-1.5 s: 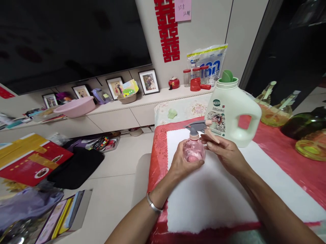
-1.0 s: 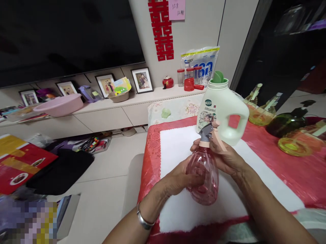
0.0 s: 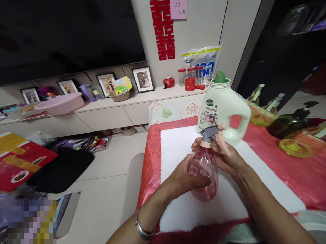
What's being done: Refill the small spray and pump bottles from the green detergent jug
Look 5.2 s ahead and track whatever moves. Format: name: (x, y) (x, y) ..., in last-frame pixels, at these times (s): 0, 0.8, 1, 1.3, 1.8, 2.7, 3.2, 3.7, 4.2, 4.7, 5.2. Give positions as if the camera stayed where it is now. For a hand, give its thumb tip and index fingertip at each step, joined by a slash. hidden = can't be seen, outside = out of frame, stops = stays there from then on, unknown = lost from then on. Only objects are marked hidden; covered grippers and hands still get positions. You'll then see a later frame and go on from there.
pink transparent bottle: (203, 174) (204, 173) (203, 172) (206, 178) (205, 164) (199, 152) (201, 155) (253, 135) (257, 129) (259, 128) (261, 127)
grey and peach spray head: (210, 134) (210, 134) (210, 134) (212, 134) (222, 131) (220, 126) (226, 128) (291, 115) (280, 112) (287, 110) (278, 109)
left hand: (212, 182)/(205, 162) (215, 182)/(205, 160) (215, 182)/(203, 158) (216, 184)/(212, 164) (199, 154)/(201, 151) (189, 143)/(201, 147) (191, 145)/(207, 153) (198, 151)/(205, 153) (199, 153)/(205, 154) stops
right hand: (212, 144)/(200, 139) (210, 145)/(202, 139) (211, 144)/(203, 138) (212, 148)/(202, 144) (217, 139)/(213, 138) (215, 138)/(208, 130) (217, 142)/(215, 141) (282, 124)/(285, 124) (271, 113)/(277, 117) (273, 113)/(281, 116) (272, 123)/(287, 120)

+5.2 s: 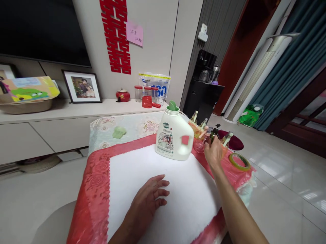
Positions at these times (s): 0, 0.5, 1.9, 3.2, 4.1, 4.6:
left hand: (160, 181)/(164, 177) (157, 180)/(159, 175) (148, 181)/(133, 164) (136, 193)/(138, 166) (137, 160)/(139, 152) (133, 164)/(138, 156)
right hand: (206, 139)/(211, 136) (167, 172)/(162, 167) (163, 174)/(166, 156) (168, 179)/(164, 156) (187, 137)/(190, 129) (183, 140)/(183, 132)

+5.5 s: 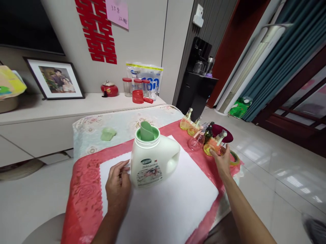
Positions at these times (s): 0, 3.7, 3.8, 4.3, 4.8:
yellow textured bottle: (211, 147) hidden (187, 182) (176, 130) (170, 124)
grey and pale green spray head: (221, 136) (45, 168) (74, 164) (111, 165) (118, 165)
left hand: (127, 169)/(128, 162) (10, 192)/(5, 188) (54, 180)/(54, 179) (105, 176)/(108, 173) (111, 176)/(114, 173)

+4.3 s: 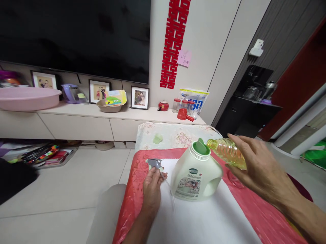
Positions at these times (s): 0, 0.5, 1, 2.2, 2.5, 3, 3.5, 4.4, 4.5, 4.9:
yellow textured bottle: (229, 152) (223, 146) (223, 142) (255, 189) (207, 243) (194, 238) (184, 237) (183, 236) (182, 232) (180, 232)
grey and pale green spray head: (155, 164) (157, 166) (157, 166) (148, 168) (149, 174) (156, 187) (161, 197) (156, 193) stops
left hand: (160, 169)/(159, 168) (163, 171)/(161, 170) (164, 171)/(163, 172) (154, 167)/(154, 169) (153, 171)/(153, 172) (160, 189)/(160, 179) (168, 202)/(170, 193) (162, 197)/(163, 191) (161, 197)/(162, 189) (162, 196)/(162, 187)
right hand: (231, 158)/(230, 136) (241, 149)/(222, 131) (241, 146)/(218, 131) (246, 206)/(241, 168) outside/(207, 215) outside/(196, 212) outside/(191, 210) outside/(202, 212) outside/(202, 215) outside/(194, 211)

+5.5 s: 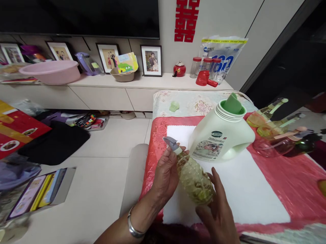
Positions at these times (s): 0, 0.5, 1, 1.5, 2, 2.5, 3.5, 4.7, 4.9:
pink transparent bottle: (271, 146) (271, 146) (271, 146) (271, 146) (273, 156) (275, 168) (219, 223) (266, 188) (270, 185)
grey and peach spray head: (299, 132) (299, 132) (299, 132) (299, 132) (312, 139) outside (242, 188) (155, 127) (171, 136)
yellow textured bottle: (195, 180) (182, 163) (185, 113) (189, 111) stops
grey and pale green spray head: (172, 144) (161, 126) (183, 93) (190, 93) (194, 93) stops
left hand: (178, 153)/(178, 146) (168, 143)/(169, 134) (187, 103)/(182, 100) unknown
right hand: (203, 197)/(212, 171) (201, 203)/(201, 175) unknown

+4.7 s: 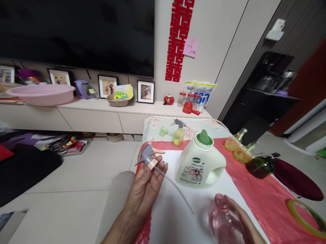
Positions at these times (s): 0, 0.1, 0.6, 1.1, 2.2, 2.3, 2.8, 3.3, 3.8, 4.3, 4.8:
pink transparent bottle: (237, 208) (240, 204) (234, 145) (226, 136) (232, 133) (241, 144) (218, 221) (199, 213) (193, 214) (194, 219) (195, 236)
grey and peach spray head: (148, 157) (160, 163) (165, 170) (164, 169) (164, 170) (163, 169) (159, 169) (170, 177) (170, 181) (172, 183) (170, 185)
left hand: (152, 166)/(154, 160) (162, 174)/(162, 168) (169, 180)/(168, 171) (168, 178)/(166, 164) (169, 179)/(169, 172) (168, 177)/(169, 171) (163, 173)/(161, 170) (177, 187)/(174, 180) (178, 192)/(177, 185) (180, 196)/(180, 187) (176, 194)/(183, 192)

